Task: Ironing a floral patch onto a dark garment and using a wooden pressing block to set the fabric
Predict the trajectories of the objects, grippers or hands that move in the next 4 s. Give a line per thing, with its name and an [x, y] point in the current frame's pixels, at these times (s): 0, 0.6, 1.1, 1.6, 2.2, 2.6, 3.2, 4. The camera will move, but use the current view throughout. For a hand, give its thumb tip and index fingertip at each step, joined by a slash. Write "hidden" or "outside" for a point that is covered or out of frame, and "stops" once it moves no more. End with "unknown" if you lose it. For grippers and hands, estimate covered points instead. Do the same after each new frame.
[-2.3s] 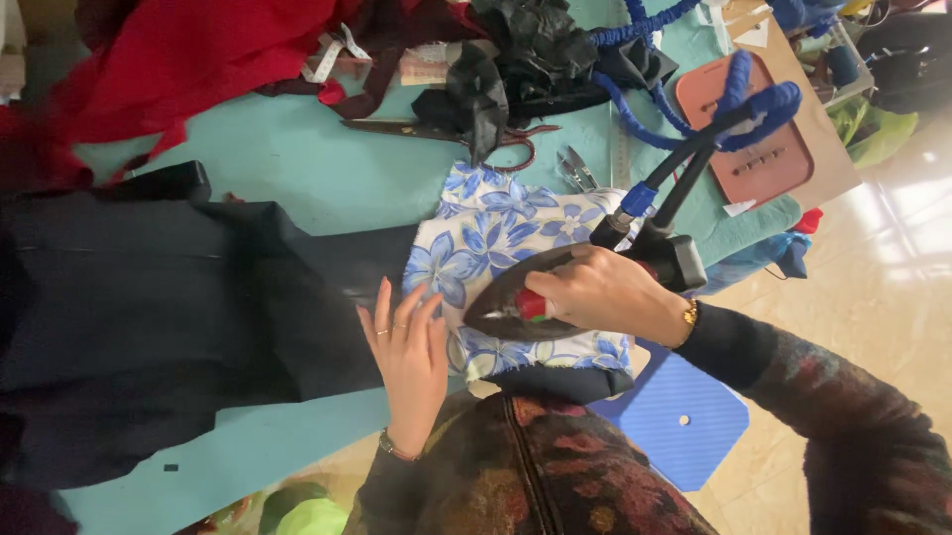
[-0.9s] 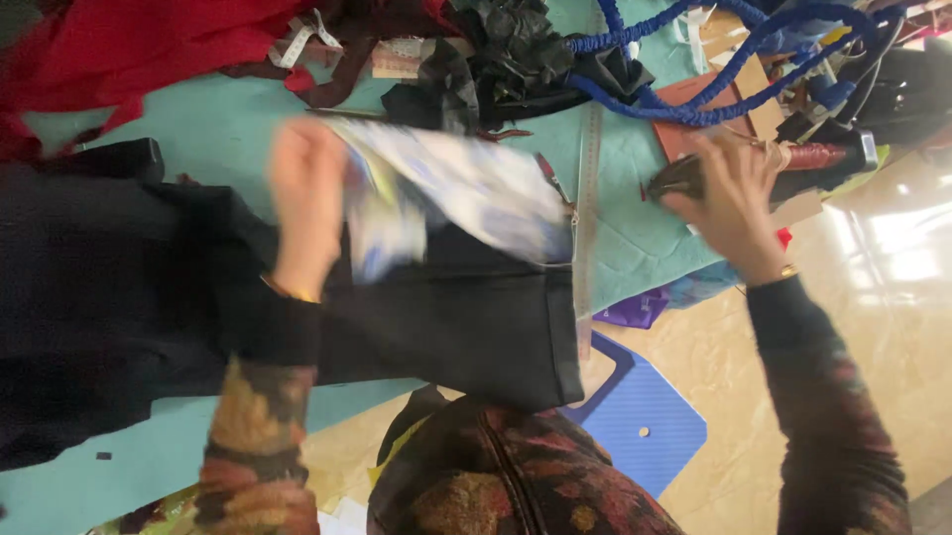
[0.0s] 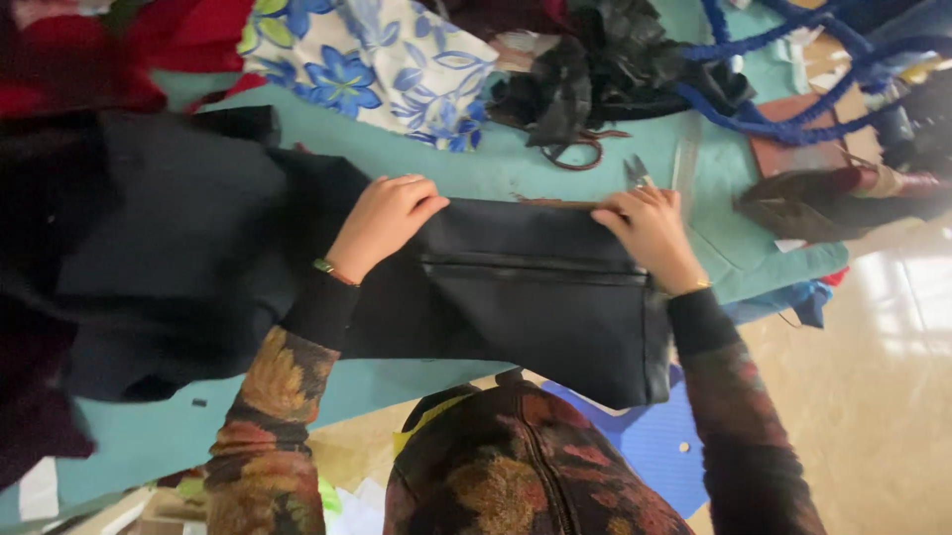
black trousers: [283, 260] [410, 259] [448, 264] [377, 352] [420, 270] [416, 256] [399, 256] [350, 262]
left hand: [445, 200]/[428, 212] [446, 180]/[430, 173] [418, 186]/[386, 176] [234, 277]/[185, 213] [314, 174]/[282, 137] [536, 284]/[542, 249] [499, 298]/[506, 257] [515, 298]/[504, 262]
right hand: [592, 215]/[604, 211] [896, 352]/[917, 341] unknown

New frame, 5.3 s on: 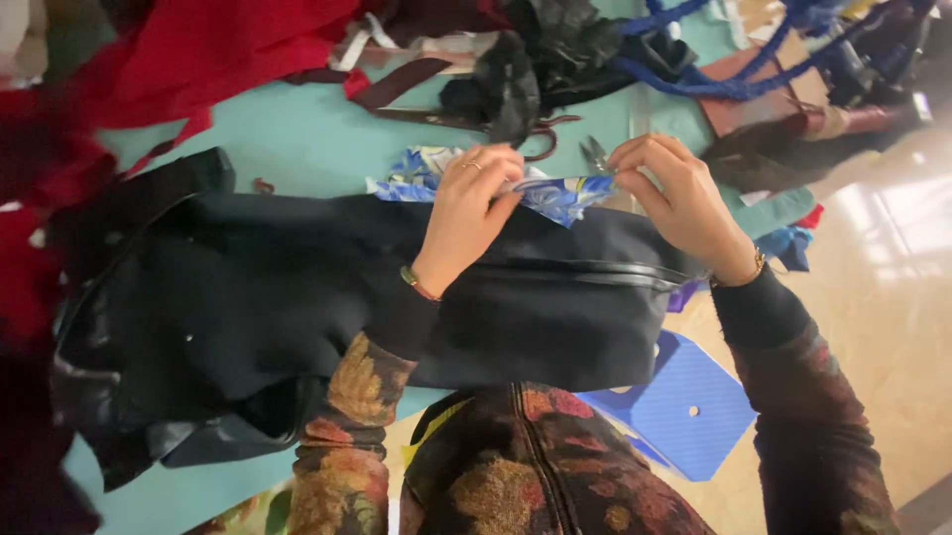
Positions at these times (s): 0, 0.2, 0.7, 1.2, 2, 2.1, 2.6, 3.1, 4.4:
steam iron with red handle: [803, 144] [803, 144] [803, 144] [803, 144] [803, 144] [803, 144] [803, 144] [794, 142] [547, 271]
blue and white floral cloth: [498, 186] [581, 209] [589, 237] [558, 271] [562, 277] [556, 277] [573, 267] [557, 251] [557, 251]
left hand: [527, 191]/[516, 186] [538, 222]/[525, 195] [489, 260]/[487, 268] [585, 324]/[574, 277] [586, 287]/[579, 254] [572, 271]/[567, 260] [583, 265]/[575, 248] [624, 319]/[611, 276] [432, 279]/[415, 242]
right hand: [611, 177]/[622, 177] [676, 157]/[685, 165] [761, 247]/[759, 255] [608, 298]/[604, 269] [663, 259]/[682, 219] [626, 277]/[639, 240] [666, 152]/[675, 143] [800, 133]/[811, 106] [533, 274]/[559, 246]

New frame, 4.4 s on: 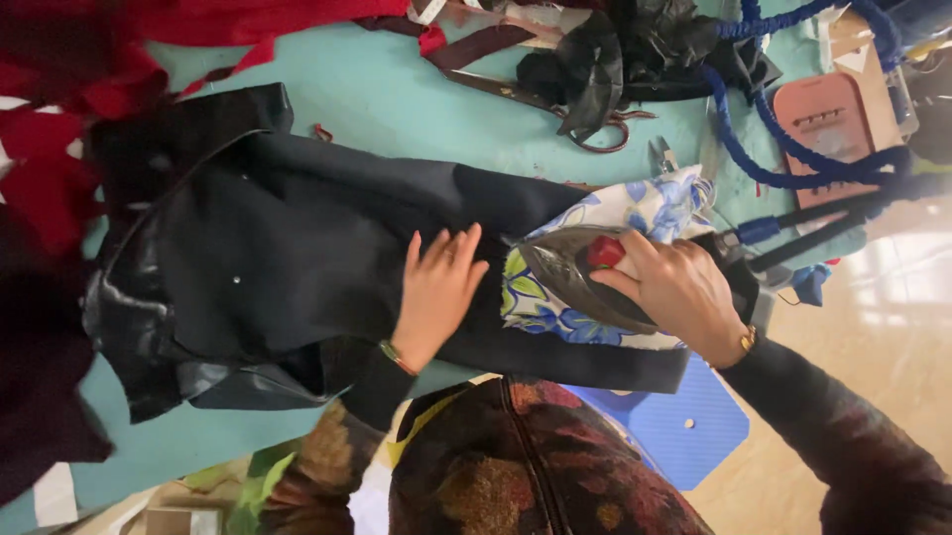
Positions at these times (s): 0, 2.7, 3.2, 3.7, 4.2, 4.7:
left hand: [490, 262]/[480, 222] [69, 150]/[48, 159] outside outside outside outside

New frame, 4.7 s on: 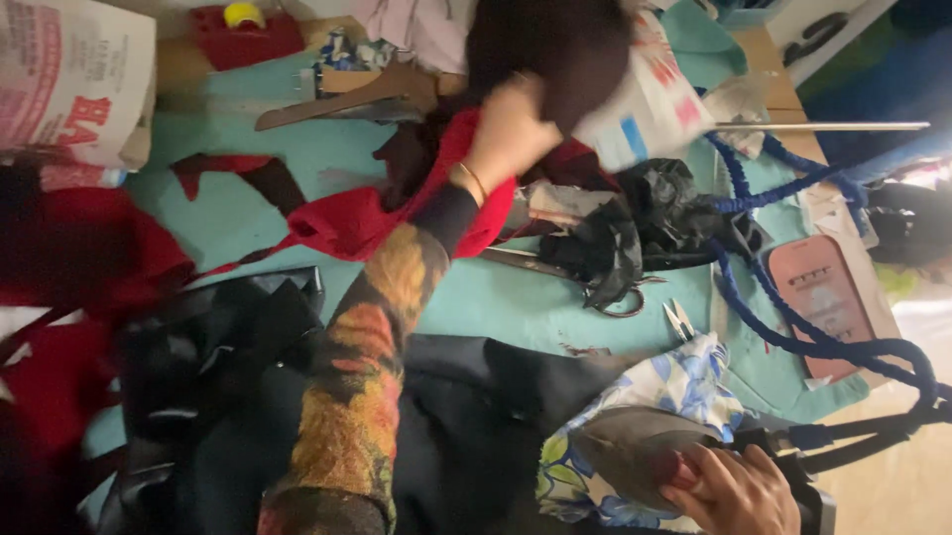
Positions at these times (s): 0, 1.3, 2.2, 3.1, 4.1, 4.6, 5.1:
steam iron with red handle: [669, 464] [677, 465] [672, 470] [674, 473] [676, 473] [683, 471] [697, 499]
wooden pressing block: hidden hidden hidden hidden [521, 31] [468, 85] [392, 489]
red and dark brown fleece fabric: [483, 119] [350, 112] [328, 150] stops
left hand: [558, 122]/[555, 107] [516, 153]/[529, 123] [515, 108]/[525, 90] [504, 134]/[530, 114] [514, 47]/[523, 31] outside [297, 335]/[347, 278]
right hand: [665, 485]/[688, 449] [664, 494]/[690, 453] [659, 498]/[686, 469] [659, 506]/[687, 466] [657, 493]/[684, 462] [660, 483]/[690, 452] [674, 497]/[708, 469]

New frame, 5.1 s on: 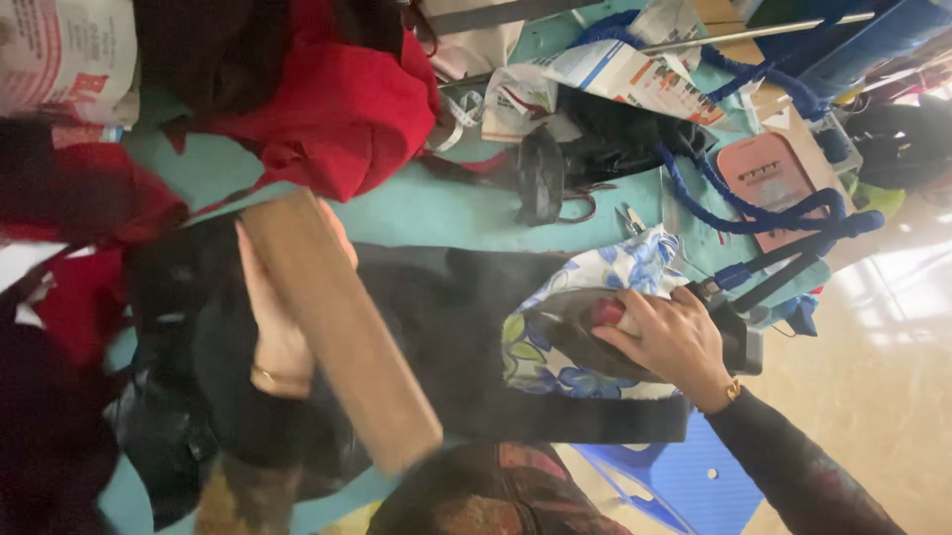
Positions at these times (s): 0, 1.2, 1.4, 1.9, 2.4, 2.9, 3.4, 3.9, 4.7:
steam iron with red handle: [617, 327] [643, 338] [658, 339] [663, 319] [683, 315] [672, 317] [686, 329] [823, 337] [826, 190]
wooden pressing block: [339, 327] [504, 471] [476, 471] [409, 427] [412, 408] [423, 395] [404, 372] [609, 318] [605, 314]
left hand: [230, 171]/[281, 148] [490, 460]/[518, 411] [464, 472]/[501, 419] [375, 419]/[424, 394] [388, 407]/[429, 384] [401, 393]/[434, 366] [408, 385]/[422, 359] [619, 350]/[653, 289] [624, 347]/[652, 285]
right hand: [597, 329]/[625, 300] [582, 329]/[625, 313] [600, 332]/[643, 320] [592, 325]/[635, 311] [583, 322]/[626, 304] [612, 294]/[617, 298] [643, 314]/[650, 323] [767, 335]/[778, 329] [823, 168]/[823, 160]

